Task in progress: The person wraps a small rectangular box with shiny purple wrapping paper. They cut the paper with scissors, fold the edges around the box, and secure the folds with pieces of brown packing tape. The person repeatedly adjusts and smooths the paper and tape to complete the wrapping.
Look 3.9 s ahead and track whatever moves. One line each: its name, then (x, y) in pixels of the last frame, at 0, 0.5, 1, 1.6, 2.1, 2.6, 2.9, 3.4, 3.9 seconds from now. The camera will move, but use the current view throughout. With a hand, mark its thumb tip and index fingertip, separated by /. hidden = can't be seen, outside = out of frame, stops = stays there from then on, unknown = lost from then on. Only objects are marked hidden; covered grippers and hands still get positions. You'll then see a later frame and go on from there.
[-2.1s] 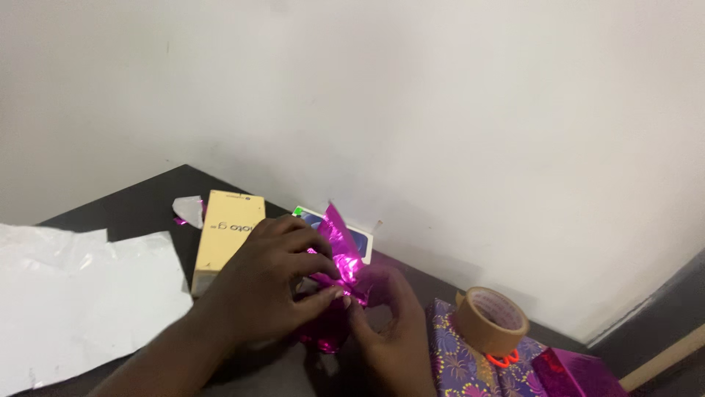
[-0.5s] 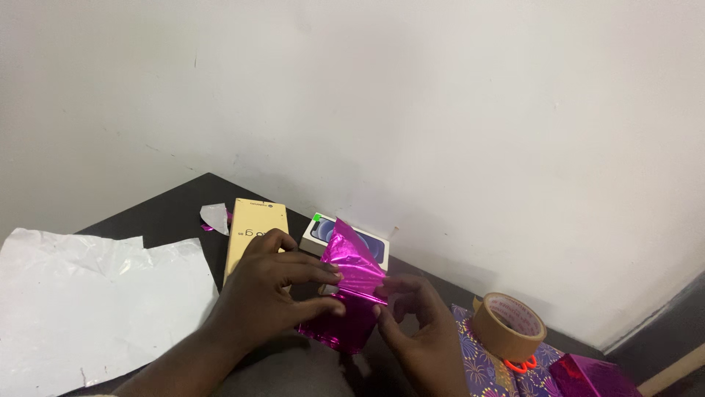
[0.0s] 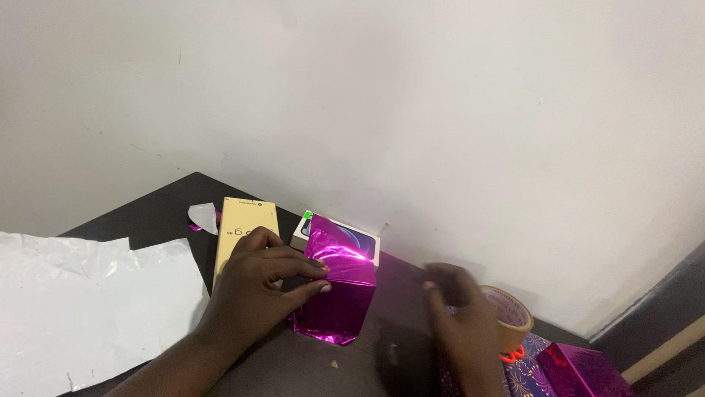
small box in shiny purple wrapping paper: (337, 291) (345, 291) (341, 287) (341, 284) (344, 289) (345, 287) (346, 279) stops
roll of brown packing tape: (507, 318) (463, 290) (399, 328) (453, 319) (428, 354) (366, 341) (377, 337) (376, 327) (385, 324)
left hand: (327, 293)/(325, 271) (338, 296)/(335, 283) (364, 347)/(332, 273) (357, 328)/(330, 272) (364, 343)/(330, 281) (371, 368)/(331, 276) (361, 359)/(329, 268) (357, 354)/(332, 265) (336, 293)/(332, 271)
right hand: (427, 284)/(429, 272) (457, 295)/(474, 284) (391, 321)/(412, 290) (422, 329)/(436, 315) (417, 312)/(426, 308) (384, 301)/(399, 311) (418, 299)/(419, 321) (388, 324)/(408, 304) (415, 322)/(423, 320)

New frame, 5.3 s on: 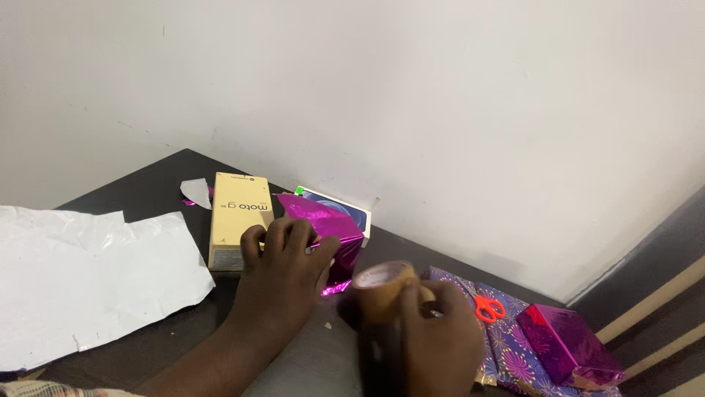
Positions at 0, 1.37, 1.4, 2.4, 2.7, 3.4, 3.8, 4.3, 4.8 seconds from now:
small box in shiny purple wrapping paper: (335, 245) (322, 228) stops
roll of brown packing tape: (384, 290) (359, 273) (360, 273) (362, 279) stops
orange-handled scissors: (486, 307) (486, 307) (486, 307) (475, 305) (452, 276) hidden hidden (373, 298) (425, 309)
left hand: (328, 268)/(329, 244) (341, 289)/(320, 276) (339, 285)/(320, 275) (340, 289)/(327, 273) (339, 288)/(324, 276) (342, 292)/(339, 270) (345, 292)/(333, 270) (348, 289)/(333, 275) (345, 286)/(324, 278)
right hand: (409, 281)/(423, 286) (369, 300)/(378, 279) (370, 301)/(378, 279) (480, 310)/(501, 315) (467, 297)/(480, 298) (384, 278)/(391, 250) (360, 300)/(364, 259) (396, 315)/(411, 288) (453, 311)/(458, 312)

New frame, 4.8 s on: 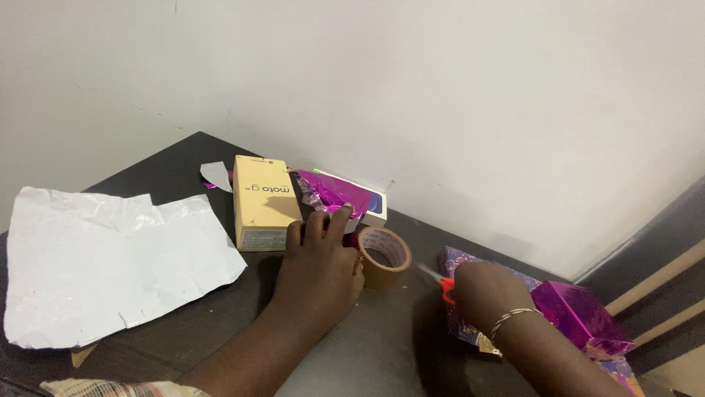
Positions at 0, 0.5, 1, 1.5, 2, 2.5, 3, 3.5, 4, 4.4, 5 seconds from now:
small box in shiny purple wrapping paper: (342, 210) (338, 208) (343, 210) (341, 210) (347, 212) (347, 225) (353, 231) (357, 234) (359, 233) stops
roll of brown packing tape: (382, 258) (381, 255) (419, 250) (423, 244) stops
orange-handled scissors: (445, 285) (434, 275) stops
small piece of brown tape: hidden hidden hidden hidden (368, 264) (388, 235) (355, 228) (351, 232) (353, 230) (354, 227) (356, 224)
left hand: (360, 266)/(340, 259) (356, 263)/(339, 258) (366, 256)/(350, 253) (365, 260)/(352, 256) (371, 260)/(352, 259) (348, 237)/(342, 217) (347, 234)/(344, 221) (359, 241)/(348, 230) (357, 230)/(348, 224) stops
right hand: (462, 290)/(467, 292) (387, 277)/(391, 268) (420, 260)/(428, 233) (366, 265)/(368, 251) (372, 276)/(382, 261) (391, 240)/(400, 232) (356, 235)/(383, 212) (355, 242)/(383, 209) (351, 239)/(379, 222) (357, 240)/(367, 231) (367, 232)/(399, 205)

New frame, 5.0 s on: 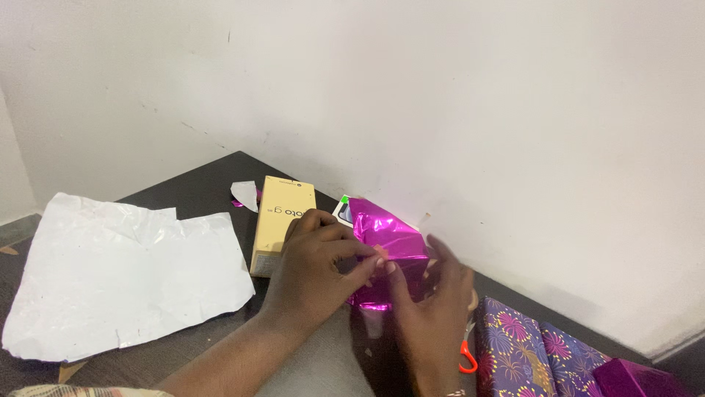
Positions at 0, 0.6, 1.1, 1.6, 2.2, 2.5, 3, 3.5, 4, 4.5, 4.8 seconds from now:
left hand: (380, 262)/(370, 256) (385, 254)/(373, 253) (383, 250)/(374, 240) (367, 238)/(369, 229) (366, 265)/(376, 242) (363, 259)/(358, 228) (362, 266)/(359, 261) (364, 270)/(365, 258) (378, 271)/(365, 254) (374, 279)/(358, 260) (369, 271)/(354, 253)
right hand: (391, 267)/(430, 240) (396, 260)/(405, 255) (401, 265)/(398, 248) (403, 276)/(393, 245) (395, 274)/(396, 252) (394, 273)/(395, 252) (396, 272)/(396, 247) (396, 270)/(398, 253) (385, 277)/(397, 246) (390, 285)/(420, 218) (389, 277)/(448, 220)

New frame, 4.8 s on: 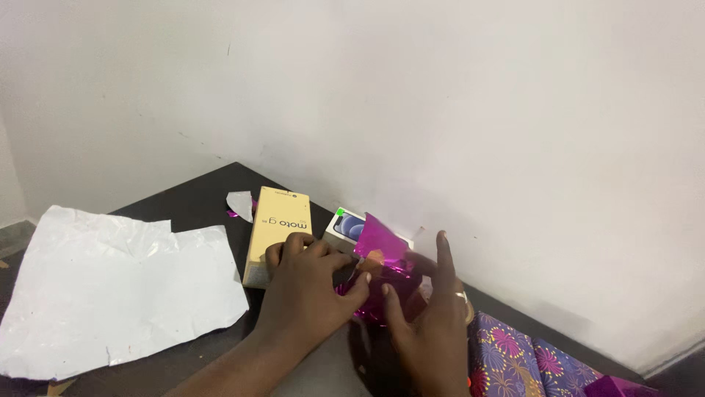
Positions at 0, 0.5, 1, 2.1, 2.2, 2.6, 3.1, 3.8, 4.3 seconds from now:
small box in shiny purple wrapping paper: (383, 278) (382, 280) (395, 254) (379, 284) (379, 289) (378, 295) (373, 299) (371, 311) (385, 310)
left hand: (368, 282)/(352, 263) (362, 289)/(349, 273) (356, 250)/(345, 250) (353, 260)/(332, 243) (352, 265)/(333, 243) (359, 277)/(340, 254) (364, 288)/(342, 257) (359, 313)/(363, 301) (369, 330)/(374, 303)
right hand: (387, 289)/(447, 232) (394, 288)/(449, 239) (388, 290)/(444, 241) (406, 279)/(454, 254) (393, 286)/(445, 248) (399, 287)/(435, 252) (390, 300)/(389, 285) (398, 308)/(386, 299) (423, 294)/(413, 282)

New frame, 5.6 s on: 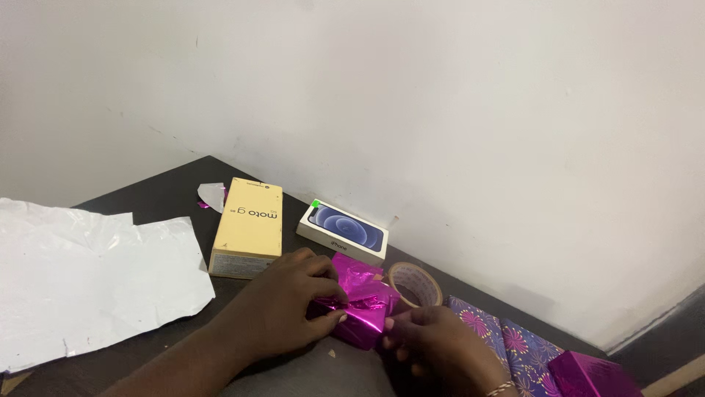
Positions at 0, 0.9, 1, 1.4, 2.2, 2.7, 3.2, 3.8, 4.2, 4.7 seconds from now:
small box in shiny purple wrapping paper: (360, 309) (362, 308) (362, 308) (353, 304) (349, 268) (360, 301) (366, 297) (363, 297) (367, 300) (367, 303)
left hand: (343, 323)/(346, 298) (342, 324)/(342, 301) (341, 321)/(343, 298) (336, 341)/(339, 294) (326, 278)/(325, 263) (349, 314)/(335, 295) (339, 325)/(332, 288) (337, 327)/(337, 290) (336, 335)/(338, 290) (336, 340)/(341, 297)
right hand: (393, 325)/(386, 337) (402, 323)/(405, 336) (396, 327)/(400, 338) (375, 332)/(365, 326) (374, 296)/(402, 251) (384, 278)/(396, 278) (388, 291)/(396, 270) (380, 288)/(382, 289) (363, 307)/(362, 294) (357, 304)/(380, 280)

